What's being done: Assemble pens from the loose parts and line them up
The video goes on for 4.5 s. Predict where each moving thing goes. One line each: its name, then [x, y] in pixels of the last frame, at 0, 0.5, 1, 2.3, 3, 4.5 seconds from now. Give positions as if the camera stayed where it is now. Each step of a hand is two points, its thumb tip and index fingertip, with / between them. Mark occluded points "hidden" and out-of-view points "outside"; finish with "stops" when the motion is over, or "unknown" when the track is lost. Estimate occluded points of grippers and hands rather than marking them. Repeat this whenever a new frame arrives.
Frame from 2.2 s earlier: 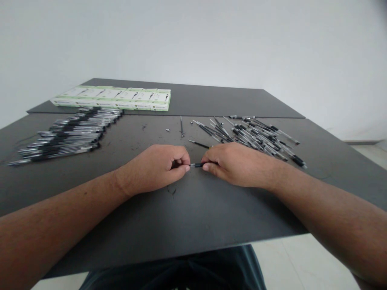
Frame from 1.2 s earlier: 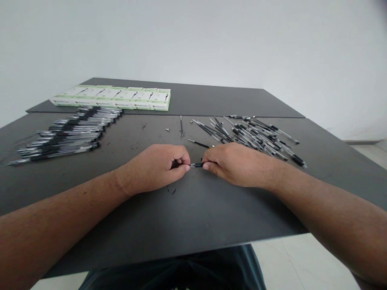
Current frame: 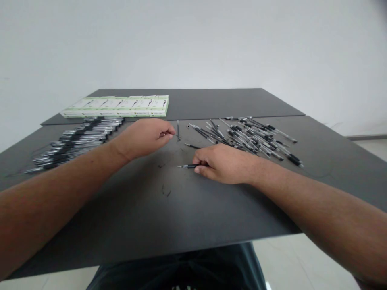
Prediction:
black-grip pen: [195, 166] [195, 165] [196, 165] [197, 164] [201, 154] [196, 161]
silver cone pen tip: [187, 126] [188, 126] [189, 126] [180, 134] [180, 153] [185, 162]
left hand: [171, 136]/[173, 136] [185, 127]/[186, 128] [186, 127]/[187, 130] [177, 135]/[177, 135] [176, 154]/[179, 152] [182, 163]/[184, 163]
right hand: [197, 170]/[196, 169] [198, 170]/[197, 169] [198, 171]/[197, 168] [199, 168]/[198, 167] [202, 158]/[202, 157] [198, 165]/[197, 166]

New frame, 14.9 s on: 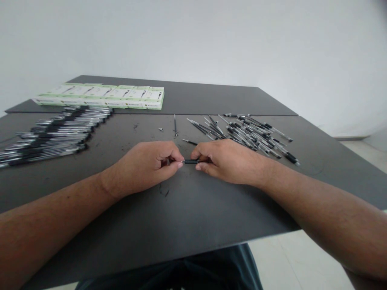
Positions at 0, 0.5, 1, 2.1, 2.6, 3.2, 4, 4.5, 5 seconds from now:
right hand: [198, 166]/[192, 162] [197, 165]/[190, 161] [199, 167]/[192, 163] [198, 167]/[188, 157] [198, 167]/[188, 158] [198, 167]/[186, 155] [198, 168]/[190, 161] [198, 166]/[191, 164] [198, 165]/[188, 159]

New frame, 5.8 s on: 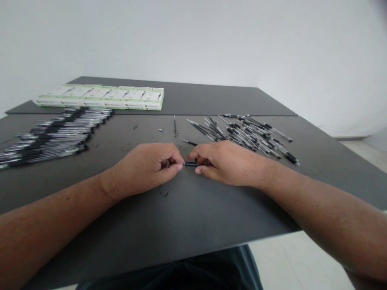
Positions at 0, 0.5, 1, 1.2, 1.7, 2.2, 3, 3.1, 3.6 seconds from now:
right hand: [198, 168]/[189, 161] [198, 165]/[188, 162] [198, 167]/[188, 159] [197, 167]/[193, 165] [198, 169]/[195, 165] [197, 168]/[197, 168] stops

